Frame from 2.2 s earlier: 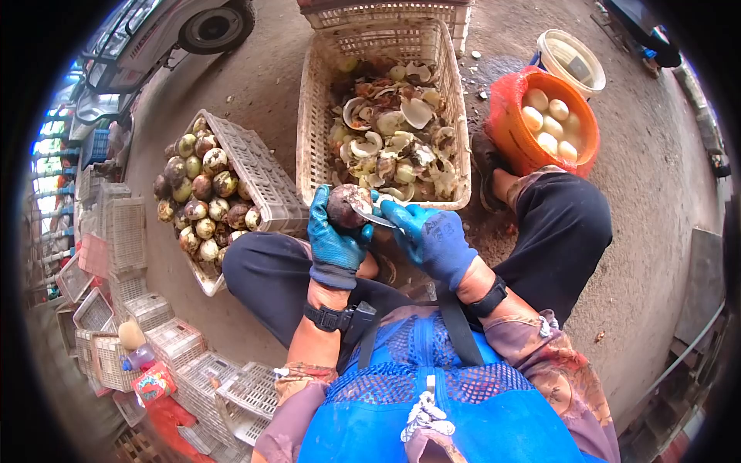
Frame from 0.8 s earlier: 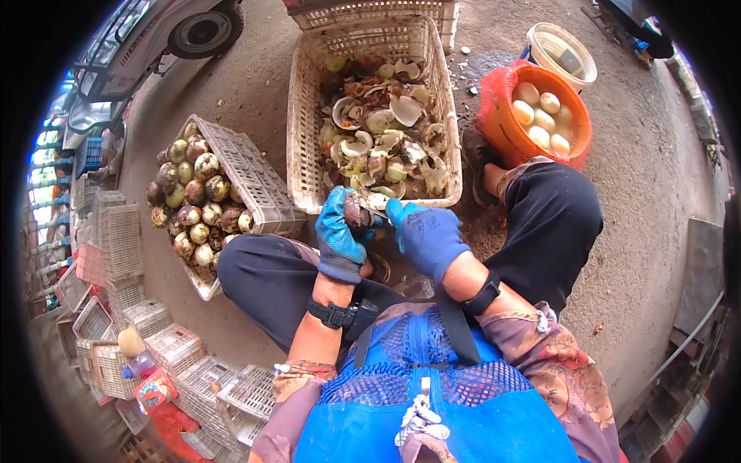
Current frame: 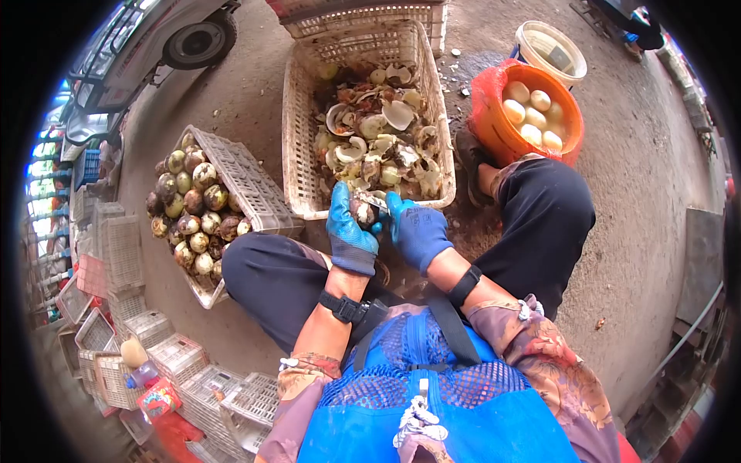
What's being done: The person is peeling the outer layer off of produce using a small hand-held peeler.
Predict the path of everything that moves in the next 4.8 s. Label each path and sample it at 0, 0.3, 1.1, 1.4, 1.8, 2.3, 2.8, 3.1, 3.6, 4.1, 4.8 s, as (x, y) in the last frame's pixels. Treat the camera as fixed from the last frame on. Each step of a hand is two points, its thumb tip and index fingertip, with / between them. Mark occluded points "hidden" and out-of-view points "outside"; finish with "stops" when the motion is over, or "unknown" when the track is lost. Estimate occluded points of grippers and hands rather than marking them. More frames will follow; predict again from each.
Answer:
round palm fruit with purple-brown husk and pale inside: (362, 210) (373, 197) (365, 205) (365, 201) (373, 202) (365, 199) (366, 190) (367, 189) (355, 197) (359, 201) (365, 199)
small curved peeling knife: (375, 201) (394, 197) (410, 169) (398, 166) (398, 167) (423, 161) (397, 178) (396, 179) (368, 205) stops
left hand: (338, 184)/(357, 185) (344, 178)/(362, 175) (337, 179)/(368, 182) (344, 185)/(362, 183) (346, 187)/(363, 183) (330, 187)/(361, 172) (337, 176)/(359, 166) (340, 180)/(363, 172) (326, 180)/(352, 175) (334, 189)/(356, 185) (340, 185)/(361, 181)
right hand: (392, 219)/(393, 206) (383, 209)/(380, 207) (404, 188)/(403, 187) (377, 199)/(376, 194) (392, 194)/(394, 189) (419, 170)/(423, 153) (378, 201)/(375, 177) (388, 203)/(388, 172) (388, 218)/(379, 185) (389, 225)/(385, 194) (390, 223)/(394, 197)

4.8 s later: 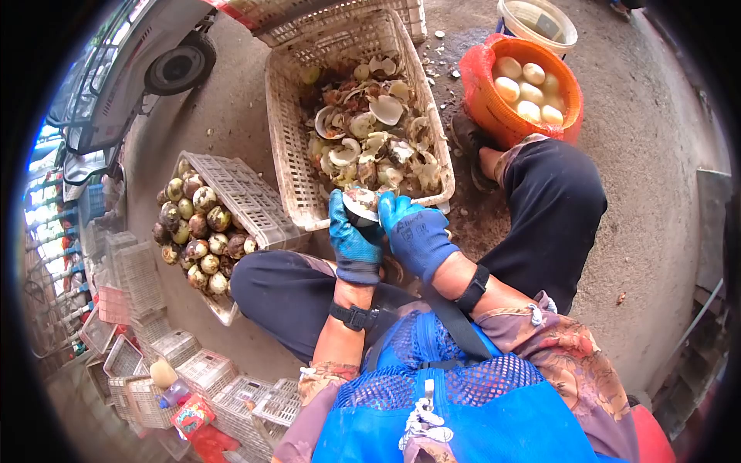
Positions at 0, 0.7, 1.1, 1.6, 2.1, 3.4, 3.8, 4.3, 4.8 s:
small curved peeling knife: (364, 212) (369, 208) (368, 203) (375, 208) (379, 201) (371, 205) (408, 165) (405, 157) (389, 199)
left hand: (333, 194)/(354, 187) (323, 191)/(344, 185) (367, 202)/(357, 192) (321, 190)/(345, 178) (327, 188)/(349, 183) (344, 192)/(350, 188) (343, 191)/(361, 186) (344, 189)/(368, 183) (339, 186)/(362, 177)
right hand: (390, 226)/(390, 199) (388, 223)/(389, 212) (388, 225)/(394, 209) (387, 224)/(385, 209) (388, 220)/(386, 205) (387, 224)/(391, 205) (405, 187)/(408, 186) (403, 178)/(404, 167) (376, 212)/(382, 190)

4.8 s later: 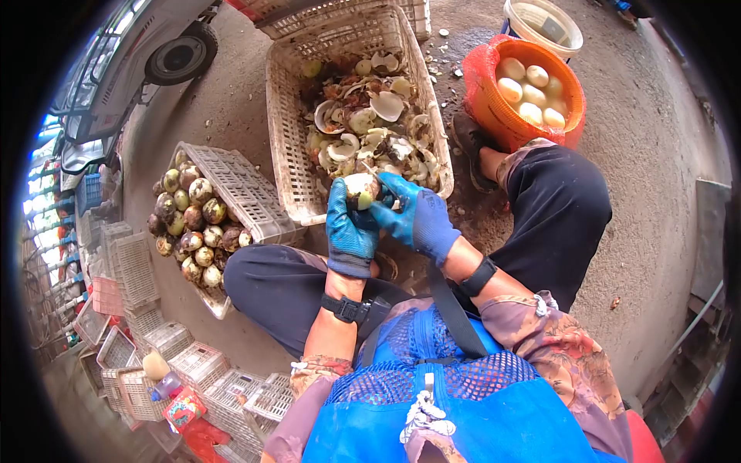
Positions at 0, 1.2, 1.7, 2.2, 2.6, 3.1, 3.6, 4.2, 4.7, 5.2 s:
round palm fruit with purple-brown husk and pale inside: (361, 191) (348, 202) (350, 206) (351, 200) (358, 201) (356, 196) (375, 194) (353, 202) (353, 212) (364, 204)
small curved peeling knife: (388, 197) (381, 187) (374, 196) (384, 177) (382, 185) (395, 185) (400, 168) (384, 206) (376, 212) (380, 192)
left hand: (337, 182)/(361, 173) (326, 196)/(337, 186) (332, 218)/(346, 207) (325, 197)/(343, 184) (333, 197)/(353, 188) (341, 205)/(340, 181) (357, 203)/(359, 174) (368, 209)/(333, 177) (368, 220)/(327, 179) (367, 206)/(348, 186)
right hand: (374, 209)/(381, 187) (403, 208)/(390, 183) (392, 212)/(385, 198) (381, 204)/(375, 182) (392, 202)/(387, 186) (378, 205)/(377, 200) (385, 207)/(377, 169) (390, 217)/(375, 183) (398, 220)/(376, 190) (392, 219)/(382, 188)

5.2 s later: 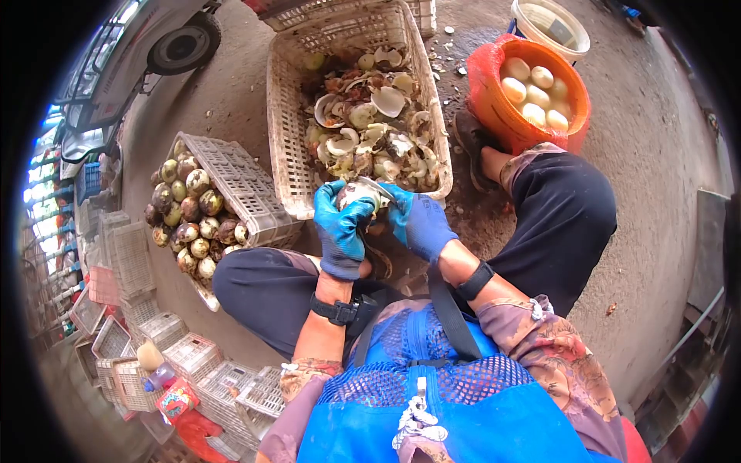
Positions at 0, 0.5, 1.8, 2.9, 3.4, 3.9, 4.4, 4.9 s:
round palm fruit with purple-brown husk and pale inside: (360, 200) (369, 204) (372, 192) (383, 189) (385, 197) (375, 192) (358, 193) (355, 203)
small curved peeling knife: (377, 189) (396, 175) (397, 165) (415, 160) (399, 152) (418, 151) (387, 197) (378, 198)
left hand: (363, 202)/(345, 181) (360, 204)/(351, 183) (352, 193)/(354, 176) (367, 185)/(353, 159) (375, 192)/(380, 175) (358, 194)/(370, 172) (347, 195)/(346, 164) (346, 202)/(345, 170)
right hand: (389, 216)/(380, 184) (393, 203)/(385, 184) (391, 187)/(392, 177) (394, 182)/(382, 164) (401, 179)/(398, 171) (417, 170)/(414, 141) (398, 207)/(380, 172) (412, 209)/(374, 180)

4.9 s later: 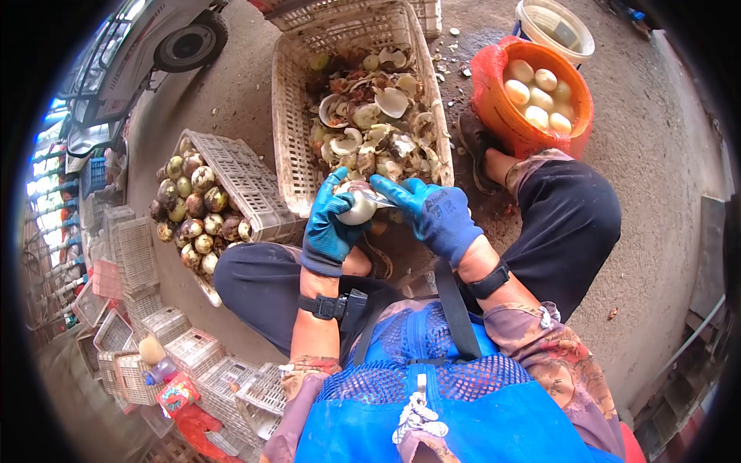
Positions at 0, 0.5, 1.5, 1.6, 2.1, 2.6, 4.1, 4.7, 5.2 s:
round palm fruit with purple-brown husk and pale inside: (355, 203) (371, 199) (377, 198) (380, 188) (369, 189) (376, 208) (370, 194) (356, 193) (354, 190)
small curved peeling knife: (377, 198) (389, 180) (407, 165) (418, 158) (404, 166) (393, 169) (413, 158) (418, 153) (367, 203)
left hand: (346, 201)/(346, 169) (371, 207)/(344, 161) (393, 208)/(339, 144) (393, 196)/(329, 147) (370, 193)/(372, 176) (373, 211)/(375, 191) (369, 210)/(368, 178) (355, 208)/(355, 172) (351, 203)/(345, 175)
right hand: (411, 209)/(374, 180) (384, 203)/(375, 174) (394, 181)/(376, 175) (405, 173)/(383, 173) (396, 186)/(389, 166) (397, 183)/(396, 172) (405, 180)/(397, 163) (416, 169)/(409, 153) (385, 217)/(381, 174)

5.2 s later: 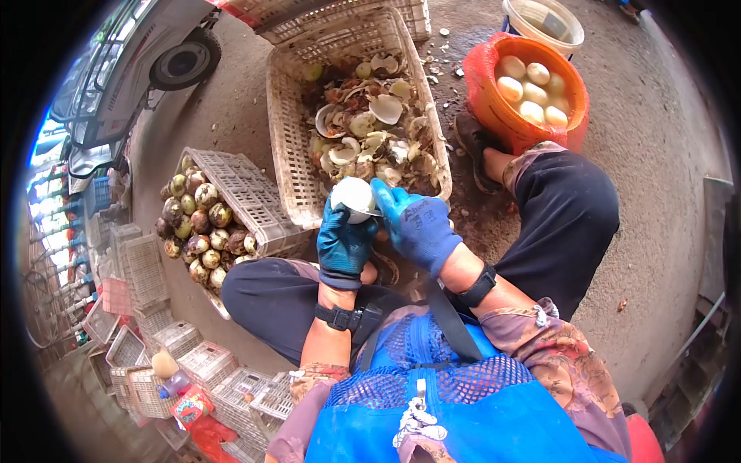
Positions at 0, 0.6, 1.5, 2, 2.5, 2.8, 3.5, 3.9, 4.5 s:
round palm fruit with purple-brown husk and pale inside: (353, 200) (368, 207) (366, 211) (361, 209) (374, 206) (388, 204) (377, 213) (365, 213) (356, 216)
small curved peeling knife: (367, 212) (383, 207) (377, 184) (409, 167) (414, 172) (406, 172) (394, 166) (395, 168) (379, 212)
left hand: (351, 213)/(344, 186) (358, 210)/(364, 192) (366, 218)/(361, 190) (377, 226)/(327, 173) (385, 225)/(358, 183) (389, 230)/(373, 179) (361, 212)/(369, 194) (343, 211)/(355, 196) (335, 211)/(352, 199)
right hand: (386, 225)/(379, 182) (400, 210)/(390, 181) (382, 208)/(379, 194) (394, 200)/(385, 175) (398, 199)/(385, 197) (405, 186)/(382, 188) (390, 182)/(380, 193) (395, 197)/(388, 184) (396, 221)/(378, 194)

